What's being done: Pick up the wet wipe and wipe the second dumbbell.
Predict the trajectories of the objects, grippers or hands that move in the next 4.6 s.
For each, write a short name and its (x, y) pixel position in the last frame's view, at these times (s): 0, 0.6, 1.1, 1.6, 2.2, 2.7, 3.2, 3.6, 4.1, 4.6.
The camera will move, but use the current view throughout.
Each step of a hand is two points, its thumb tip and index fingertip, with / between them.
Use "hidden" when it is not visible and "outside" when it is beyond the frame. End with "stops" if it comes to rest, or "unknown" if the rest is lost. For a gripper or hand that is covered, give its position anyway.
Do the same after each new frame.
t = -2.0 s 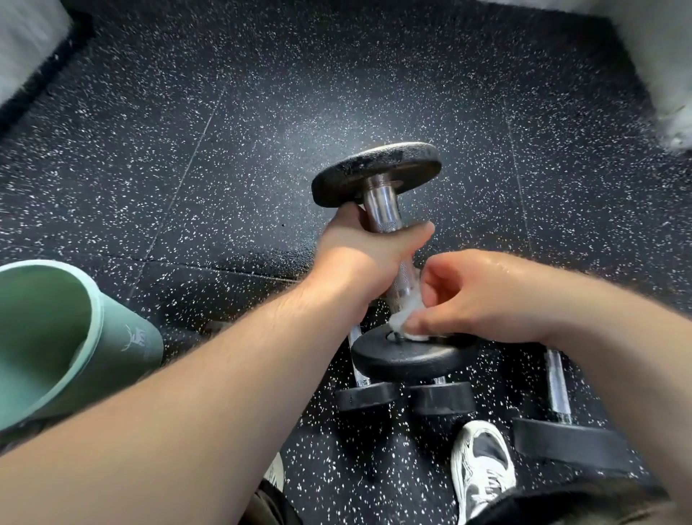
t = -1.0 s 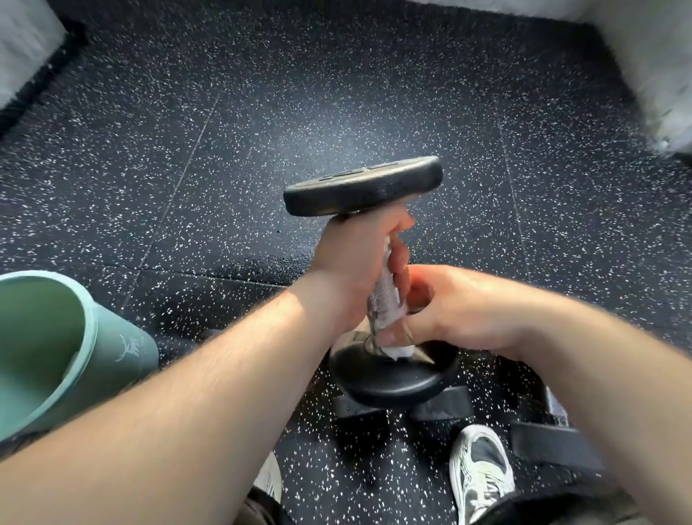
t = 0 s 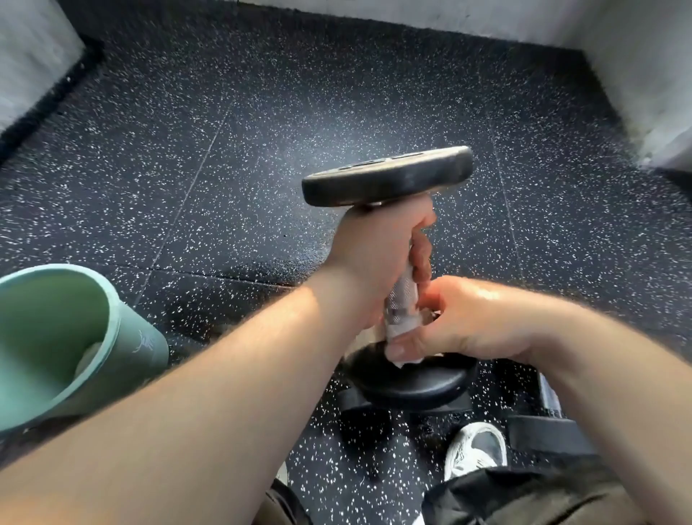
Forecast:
thin-plated black dumbbell: (400, 284) (394, 288) (445, 302) (417, 296) (410, 270) (417, 284) (408, 285) (430, 274) (425, 285) (420, 277)
white wet wipe: (402, 333) (400, 360) (459, 370) (444, 359) (434, 324) (425, 345) (399, 350) (408, 319) (407, 344) (425, 326)
left hand: (434, 221)/(423, 237) (411, 213)/(409, 233) (469, 217)/(469, 237) (438, 220)/(436, 235) (447, 211)/(442, 220) (465, 233)/(457, 256) (442, 207)/(429, 232) (450, 218)/(445, 216) (461, 219)/(451, 248) (449, 205)/(447, 235)
right hand: (381, 365)/(382, 345) (377, 354)/(393, 297) (444, 374)/(456, 353) (432, 365)/(436, 351) (419, 339)/(399, 318) (406, 362)/(398, 345) (385, 345)/(400, 330) (412, 340)/(426, 331) (410, 356)/(395, 338) (409, 351)/(385, 283)

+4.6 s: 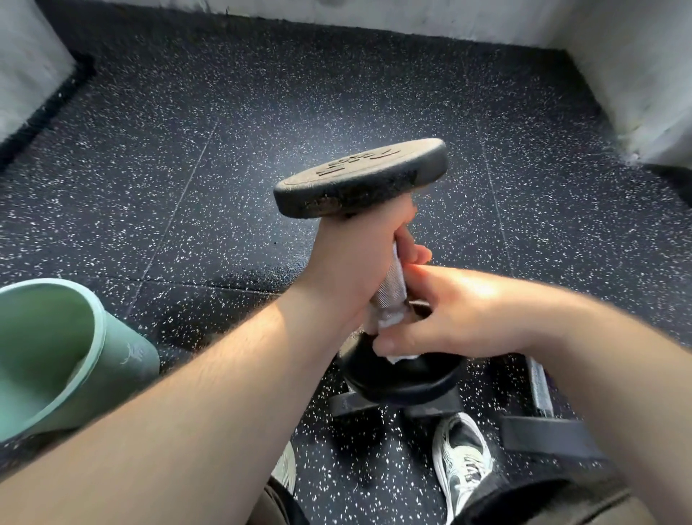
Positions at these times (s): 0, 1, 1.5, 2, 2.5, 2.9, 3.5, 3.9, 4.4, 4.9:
thin-plated black dumbbell: (387, 281) (372, 288) (372, 281) (373, 281) (392, 296) (374, 295) (379, 297) (383, 297) (385, 291) (389, 297)
white wet wipe: (394, 330) (384, 328) (380, 327) (387, 327) (403, 344) (377, 333) (377, 343) (370, 348) (393, 347) (423, 336)
left hand: (415, 210)/(409, 239) (372, 209)/(375, 230) (372, 205)/(392, 235) (382, 212)/(380, 229) (423, 222)/(403, 245) (379, 212)/(379, 233) (389, 216)/(384, 237) (399, 220)/(392, 236) (397, 204)/(395, 229) (408, 225)/(398, 237)
right hand: (376, 356)/(357, 288) (348, 343)/(367, 296) (362, 314)/(394, 268) (380, 331)/(367, 251) (401, 369)/(383, 330) (363, 342)/(372, 299) (370, 369)/(379, 340) (371, 358)/(383, 333) (359, 333)/(385, 311) (400, 368)/(379, 318)

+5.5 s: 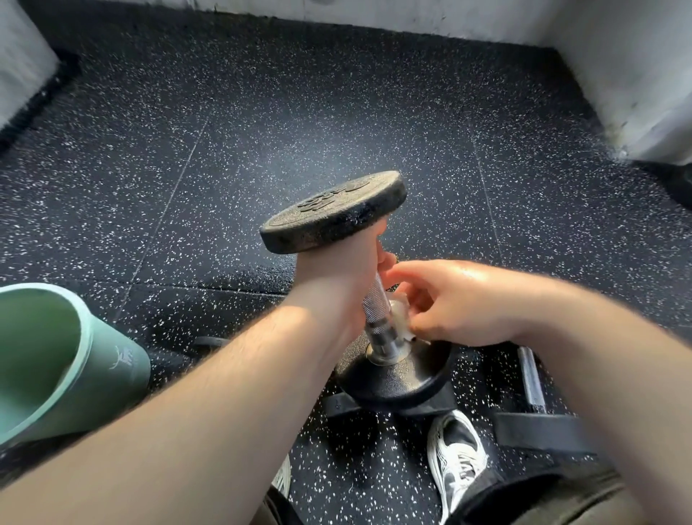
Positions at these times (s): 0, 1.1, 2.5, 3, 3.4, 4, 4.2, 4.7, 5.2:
white wet wipe: (398, 314) (377, 367) (374, 356) (399, 336) (397, 319) (373, 345) (371, 333) (387, 328) (375, 284)
left hand: (384, 223)/(379, 238) (387, 225)/(381, 236) (382, 217)/(378, 232) (394, 222)/(386, 238) (390, 218)/(383, 238) (400, 221)/(391, 238) (391, 213)/(382, 233) (379, 210)/(374, 231) (379, 214)/(377, 230)
right hand: (404, 324)/(368, 287) (361, 348)/(389, 333) (339, 359)/(376, 300) (384, 358)/(408, 313) (397, 326)/(364, 277) (394, 323)/(367, 278) (396, 317)/(358, 270) (382, 336)/(349, 256) (360, 300)/(372, 235)

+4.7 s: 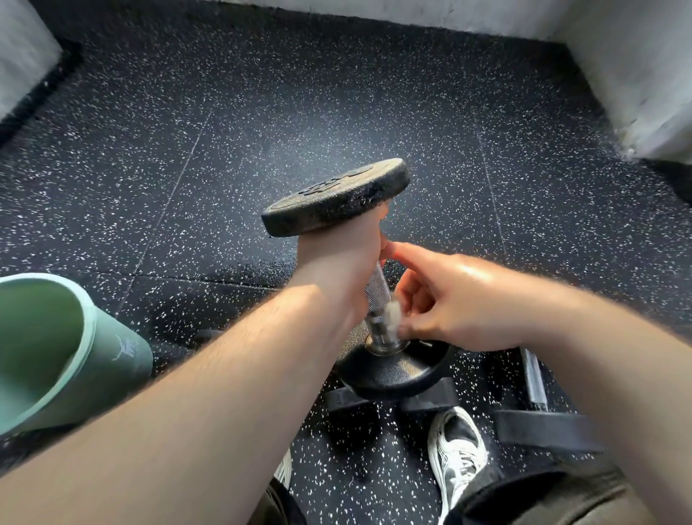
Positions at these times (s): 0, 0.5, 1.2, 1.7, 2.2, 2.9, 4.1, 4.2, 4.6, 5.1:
thin-plated black dumbbell: (374, 285) (375, 284) (375, 281) (381, 270) (414, 264) (496, 183) (416, 228) (402, 238) (389, 222) (398, 236)
white wet wipe: (394, 323) (381, 278) (393, 303) (394, 292) (417, 287) (466, 201) (401, 257) (388, 263) (395, 246) (416, 253)
left hand: (386, 204)/(382, 225) (387, 208)/(385, 224) (389, 200)/(386, 218) (387, 208)/(403, 224) (428, 187)/(439, 207) (422, 190)/(419, 209) (435, 309)/(417, 299) (427, 315)/(415, 311) (432, 301)/(415, 293) (438, 303)/(415, 304)
right hand: (387, 331)/(356, 249) (367, 294)/(379, 228) (388, 314)/(410, 301) (376, 290)/(408, 284) (388, 297)/(396, 264) (449, 176)/(452, 165) (382, 230)/(402, 223) (379, 239)/(394, 230) (398, 213)/(406, 227) (440, 212)/(427, 230)

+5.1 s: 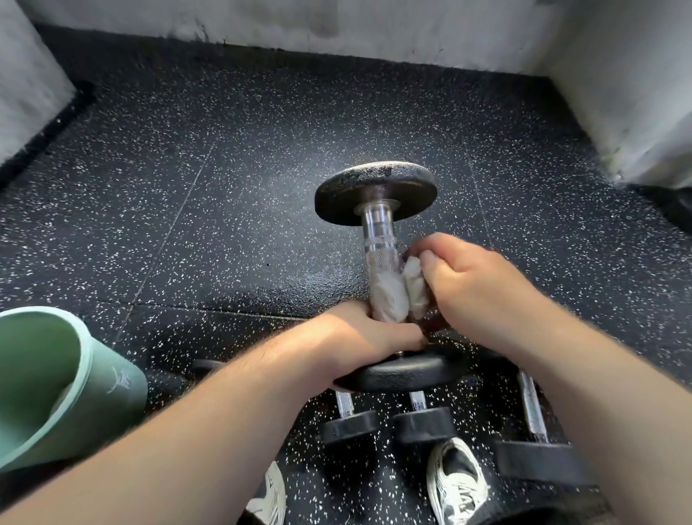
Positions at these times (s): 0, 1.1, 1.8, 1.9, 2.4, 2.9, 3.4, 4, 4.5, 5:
thin-plated black dumbbell: (385, 273) (392, 278) (389, 274) (389, 275) (398, 278) (389, 282) (421, 293) (427, 307) (411, 317) (398, 299)
white wet wipe: (401, 290) (421, 287) (396, 292) (393, 294) (393, 300) (382, 289) (408, 318) (421, 307) (409, 298) (395, 277)
left hand: (423, 338)/(403, 339) (439, 340)/(418, 346) (406, 330)/(402, 335) (413, 331)/(402, 338) (418, 335)/(401, 331) (419, 346)/(417, 330) (437, 363)/(409, 347) (446, 374)/(417, 371) (435, 359)/(419, 355) (413, 330)/(422, 303)
right hand: (422, 251)/(410, 268) (408, 250)/(417, 281) (377, 285)/(392, 267) (378, 283)/(388, 300) (372, 297)/(367, 289) (364, 312)/(363, 287) (377, 264)/(399, 267) (388, 253)/(403, 257) (385, 255)/(399, 270) (360, 278)/(395, 270)

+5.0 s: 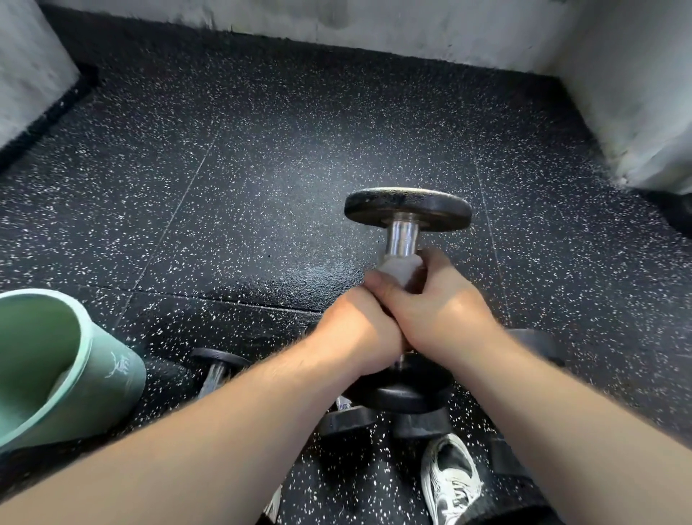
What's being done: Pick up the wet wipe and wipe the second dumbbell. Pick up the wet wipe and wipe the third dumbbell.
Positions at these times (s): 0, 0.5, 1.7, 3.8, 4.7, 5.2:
thin-plated black dumbbell: (401, 292) (407, 300) (414, 308) (313, 356) (324, 350) (324, 350)
white wet wipe: (400, 270) (400, 269) (393, 283) (375, 317) (403, 330) (397, 321)
thick-plated black dumbbell: (343, 405) (343, 405) (343, 405) (343, 405) (375, 336) (397, 322)
left hand: (416, 324)/(425, 298) (414, 332)/(399, 337) (414, 351)/(424, 348) (285, 387)/(281, 400) (357, 385)/(340, 389) (364, 366)/(366, 368)
right hand: (365, 269)/(400, 263) (382, 251)/(385, 269) (365, 280)/(362, 303) (380, 302)/(374, 313) (406, 318)/(405, 330) (404, 313)/(398, 321)

